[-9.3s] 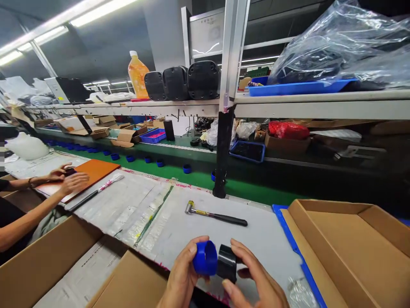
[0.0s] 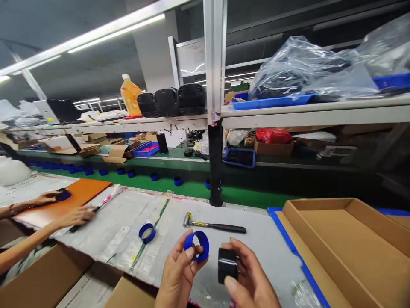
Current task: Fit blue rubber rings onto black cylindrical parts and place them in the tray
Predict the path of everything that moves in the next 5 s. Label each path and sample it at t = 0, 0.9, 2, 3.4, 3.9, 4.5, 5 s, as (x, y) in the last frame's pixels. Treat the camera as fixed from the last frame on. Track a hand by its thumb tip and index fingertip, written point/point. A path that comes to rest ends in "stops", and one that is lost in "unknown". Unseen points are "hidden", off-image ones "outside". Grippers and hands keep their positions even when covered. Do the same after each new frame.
blue rubber ring: (197, 246) (208, 264) (207, 276) hidden hidden (230, 272) (229, 259)
black cylindrical part: hidden (226, 270) (222, 286) hidden hidden (230, 279) (224, 267)
left hand: (193, 247)/(190, 232) (210, 258)/(211, 244) (210, 258)/(216, 269) unknown

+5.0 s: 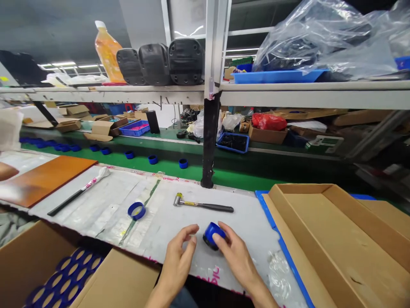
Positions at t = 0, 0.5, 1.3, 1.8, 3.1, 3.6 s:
blue rubber ring: (215, 234) (208, 235) (212, 247) (209, 255) (215, 241) hidden
black cylindrical part: (209, 241) (203, 242) (213, 249) (213, 256) (208, 244) (197, 239)
left hand: (196, 235)/(199, 228) (210, 251)/(204, 227) (189, 240)/(207, 235) (196, 244)/(208, 246) (219, 255)/(208, 227) (204, 246)/(201, 222)
right hand: (214, 235)/(215, 222) (216, 233)/(212, 223) (203, 257)/(211, 229) (200, 252)/(210, 247) (221, 229)/(210, 224) (216, 222)/(213, 214)

